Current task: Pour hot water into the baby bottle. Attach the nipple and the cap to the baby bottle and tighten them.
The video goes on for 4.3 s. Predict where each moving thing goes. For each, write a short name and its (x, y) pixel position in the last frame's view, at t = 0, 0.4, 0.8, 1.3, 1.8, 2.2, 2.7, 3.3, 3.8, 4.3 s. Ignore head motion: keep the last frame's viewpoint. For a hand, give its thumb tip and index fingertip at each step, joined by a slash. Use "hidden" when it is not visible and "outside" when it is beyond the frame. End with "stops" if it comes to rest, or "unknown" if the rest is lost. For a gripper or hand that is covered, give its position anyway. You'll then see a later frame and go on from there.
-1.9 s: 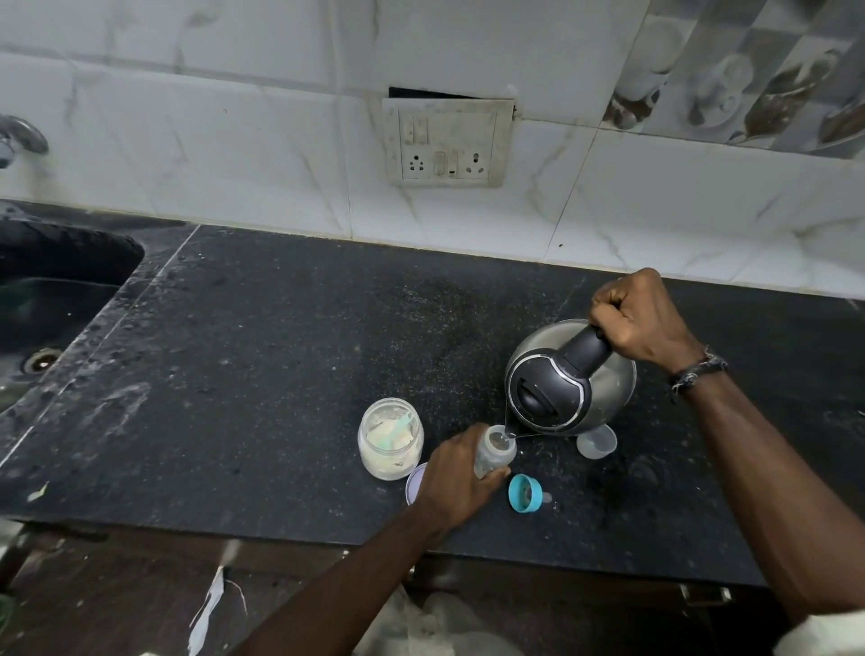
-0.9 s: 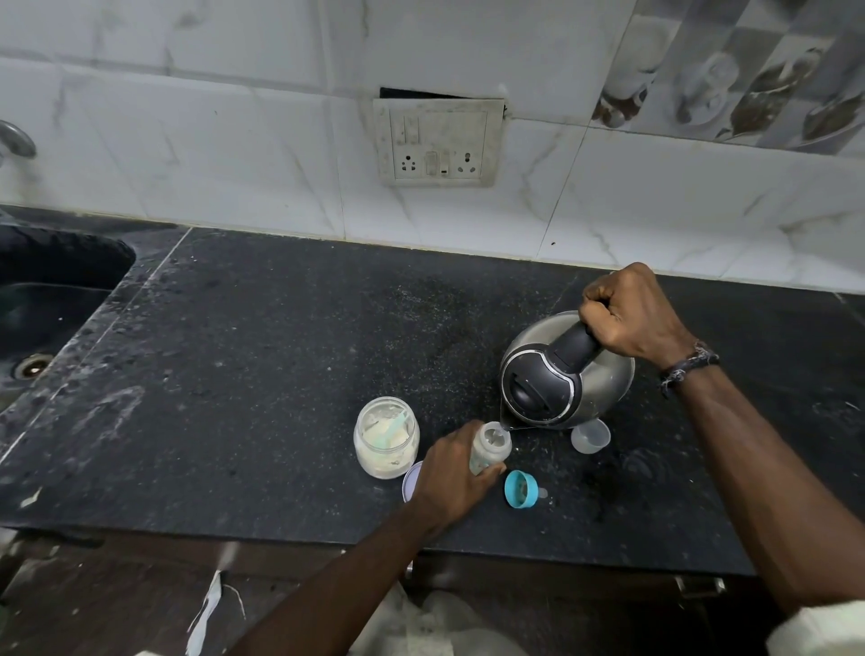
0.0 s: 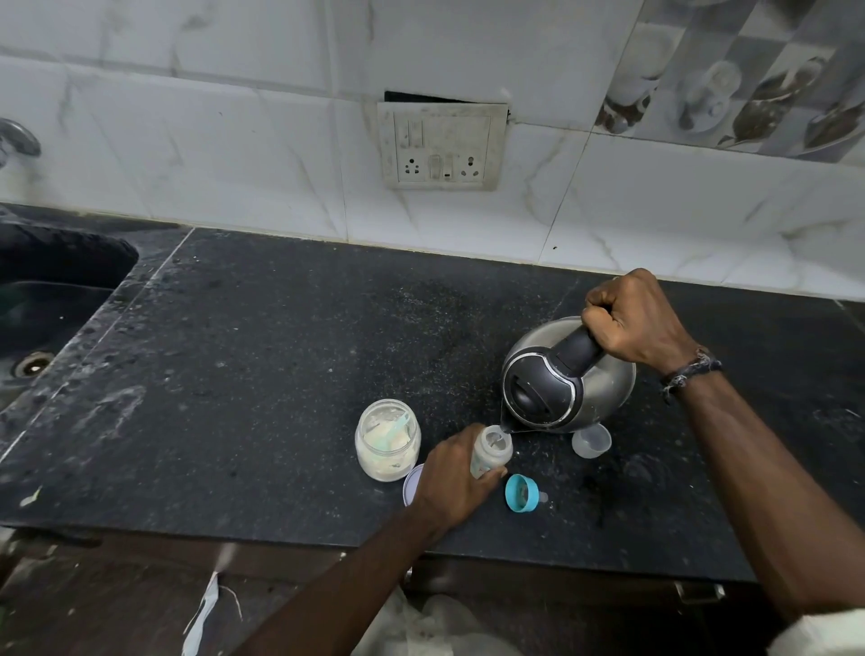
steel electric kettle: (568, 376) (568, 375) (562, 380) (543, 359) (473, 309) (442, 293) stops
right hand: (592, 312)/(620, 326) (591, 311)/(620, 325) (590, 310)/(611, 326) (593, 277)/(595, 301) (553, 249)/(553, 272) (520, 249)/(513, 268) (518, 254)/(512, 267) (558, 274)/(549, 270) (530, 494)/(524, 467) (518, 510)/(518, 466)

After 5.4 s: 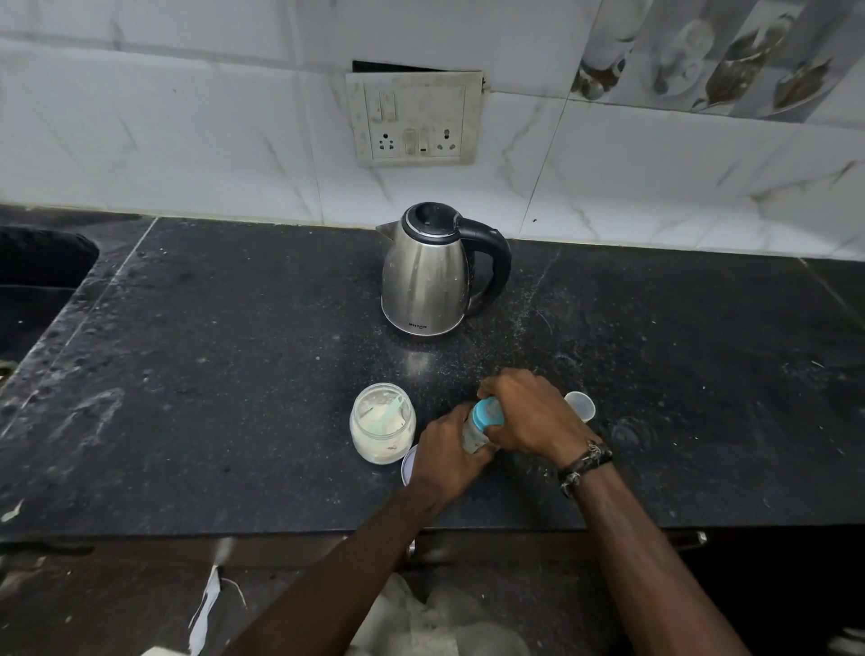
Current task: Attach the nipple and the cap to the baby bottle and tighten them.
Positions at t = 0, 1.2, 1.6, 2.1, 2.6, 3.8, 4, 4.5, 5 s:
clear plastic bottle cap: (578, 406) (578, 406) (578, 406) (578, 406) (578, 406) (562, 404) (544, 394) (514, 383) (486, 411)
right hand: (487, 431)/(481, 395) (471, 403)/(508, 397) (476, 426)/(494, 402) (468, 422)/(499, 406) (475, 420)/(503, 414) (556, 419)/(567, 400) (530, 391)/(546, 379) (496, 392)/(517, 365) (488, 430)/(472, 392)

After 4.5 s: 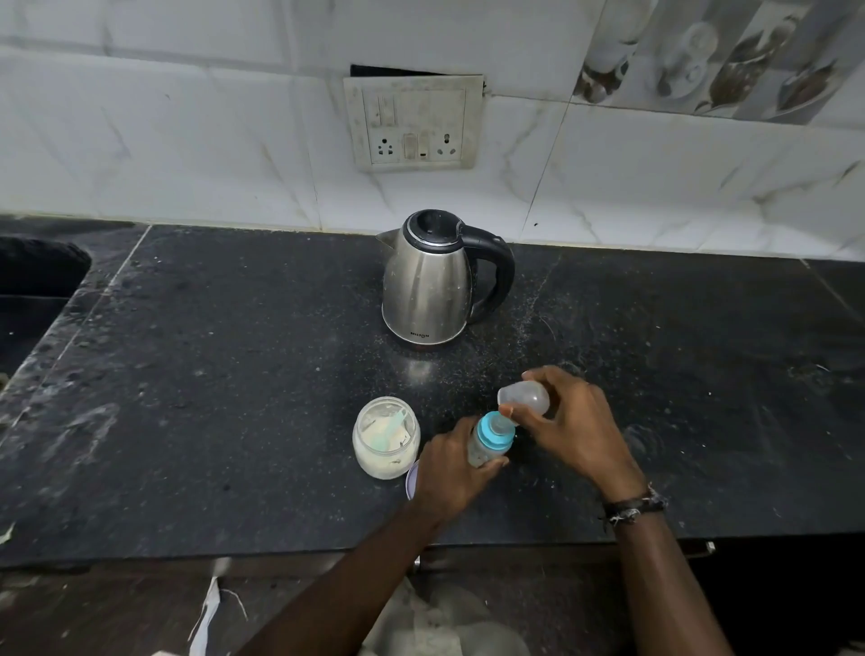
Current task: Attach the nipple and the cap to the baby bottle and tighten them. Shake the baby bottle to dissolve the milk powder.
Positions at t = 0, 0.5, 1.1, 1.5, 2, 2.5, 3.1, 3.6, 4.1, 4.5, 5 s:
clear baby bottle: (482, 446) (481, 448) (479, 448) (492, 446) (484, 447) (488, 420) (479, 414) (480, 417) (494, 403) (509, 381) (505, 381)
nipple with teal screw ring: (496, 430) (492, 432) (486, 434) (499, 427) (495, 431) (522, 387) (503, 371) (508, 369) (526, 357) (549, 349) (547, 349)
clear plastic bottle cap: (523, 399) (494, 427) (486, 428) (500, 421) (498, 423) (536, 374) (511, 355) (515, 352) (537, 342) (562, 340) (560, 340)
left hand: (508, 456)/(483, 417) (507, 451)/(481, 424) (499, 455)/(481, 427) (490, 453)/(499, 401) (313, 369)/(323, 380) (314, 417)/(311, 449) (312, 414)/(308, 451) (305, 416)/(306, 447) (302, 416)/(307, 439) (311, 417)/(311, 441) (314, 419)/(311, 442)
right hand: (503, 407)/(524, 377) (495, 445)/(478, 405) (490, 448)/(479, 406) (479, 447)/(494, 393) (473, 464)/(493, 421) (485, 426)/(501, 407) (477, 401)/(483, 387) (493, 393)/(489, 380) (507, 383)/(501, 374) (528, 369)/(515, 366) (522, 368)/(513, 365)

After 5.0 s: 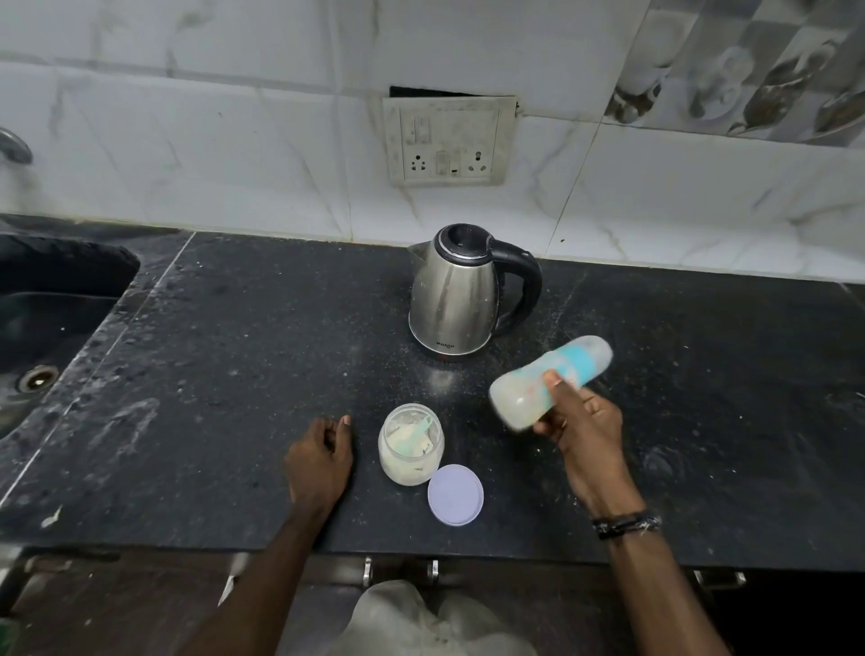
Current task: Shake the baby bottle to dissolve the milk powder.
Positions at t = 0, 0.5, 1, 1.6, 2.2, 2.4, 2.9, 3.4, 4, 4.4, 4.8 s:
clear baby bottle: (532, 392) (552, 380) (544, 380) (540, 393) (523, 393) (514, 413) (517, 417) (547, 395) (576, 369) (526, 412) (564, 380)
nipple with teal screw ring: (576, 363) (603, 362) (590, 357) (571, 349) (560, 347) (538, 364) (544, 367) (584, 355) (628, 351) (557, 364) (617, 352)
clear plastic bottle cap: (589, 354) (617, 358) (604, 352) (582, 333) (573, 331) (547, 346) (554, 348) (598, 340) (643, 347) (568, 348) (632, 343)
right hand: (550, 380)/(540, 378) (575, 368)/(556, 373) (554, 371)/(545, 372) (544, 373)/(549, 363) (525, 377)/(527, 371) (513, 396)/(518, 379) (519, 399)/(522, 384) (555, 374)/(556, 369) (588, 358)/(581, 359) (533, 389)/(534, 384) (578, 361)/(569, 367)

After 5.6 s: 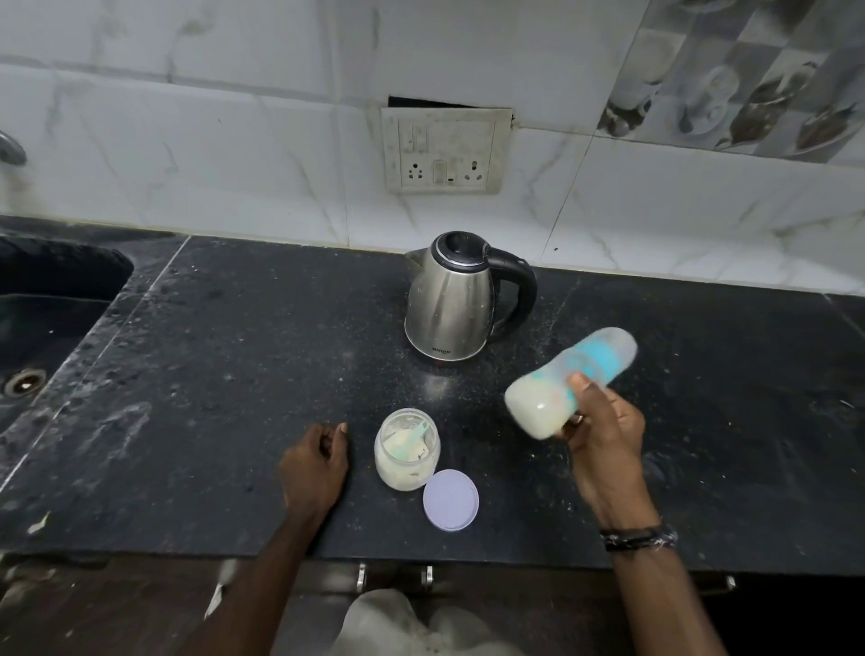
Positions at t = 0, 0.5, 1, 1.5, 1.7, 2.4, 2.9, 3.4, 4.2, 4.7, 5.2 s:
clear baby bottle: (553, 395) (531, 414) (501, 422) (501, 434) (502, 426) (512, 409) (516, 407) (548, 392) (547, 386) (543, 389) (537, 395)
nipple with teal screw ring: (599, 358) (572, 373) (534, 377) (530, 386) (531, 380) (553, 376) (559, 375) (600, 371) (599, 376) (593, 374) (584, 372)
clear plastic bottle cap: (614, 348) (586, 359) (546, 359) (539, 369) (542, 361) (568, 364) (573, 363) (615, 367) (615, 372) (608, 368) (599, 364)
right hand: (568, 375)/(552, 377) (544, 390)/(536, 392) (514, 402)/(509, 397) (502, 414)/(504, 408) (505, 405)/(509, 398) (516, 399)/(513, 398) (518, 394)/(517, 396) (561, 380)/(554, 382) (557, 381)/(548, 381) (551, 379)/(544, 383) (550, 383)/(539, 385)

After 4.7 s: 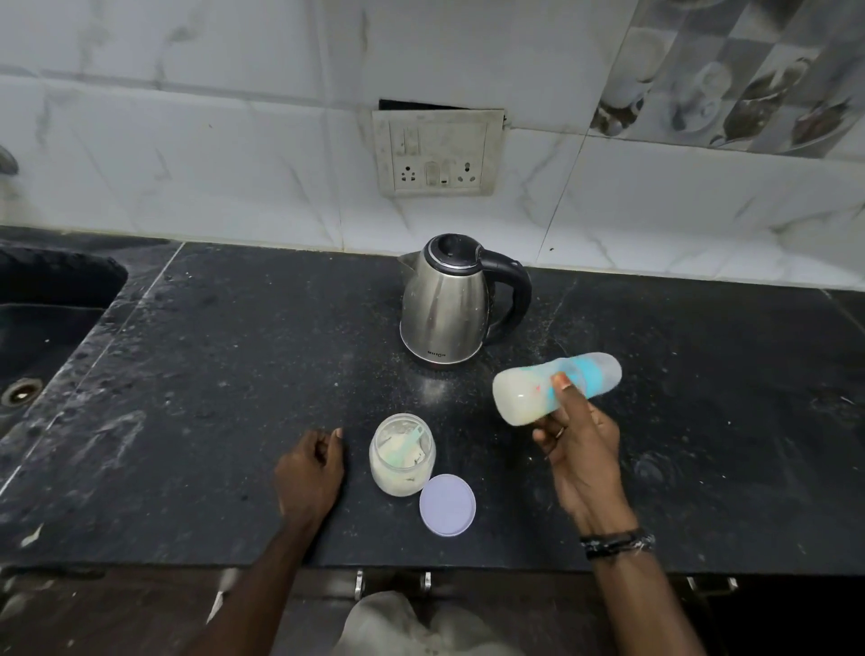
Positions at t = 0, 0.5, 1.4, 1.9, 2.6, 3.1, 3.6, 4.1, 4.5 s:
clear baby bottle: (537, 392) (531, 398) (504, 436) (509, 440) (546, 402) (539, 397) (531, 405) (521, 418) (506, 445)
nipple with teal screw ring: (587, 376) (578, 375) (526, 387) (532, 392) (597, 383) (589, 378) (576, 379) (561, 383) (531, 398)
clear plastic bottle cap: (601, 371) (592, 367) (534, 367) (540, 374) (612, 378) (603, 373) (587, 372) (575, 371) (539, 382)
right hand: (544, 382)/(538, 386) (543, 386)/(532, 388) (504, 420)/(506, 405) (509, 422)/(512, 414) (556, 388)/(548, 394) (550, 387)/(540, 392) (539, 391)/(528, 396) (526, 403)/(520, 406) (510, 419)/(510, 423)

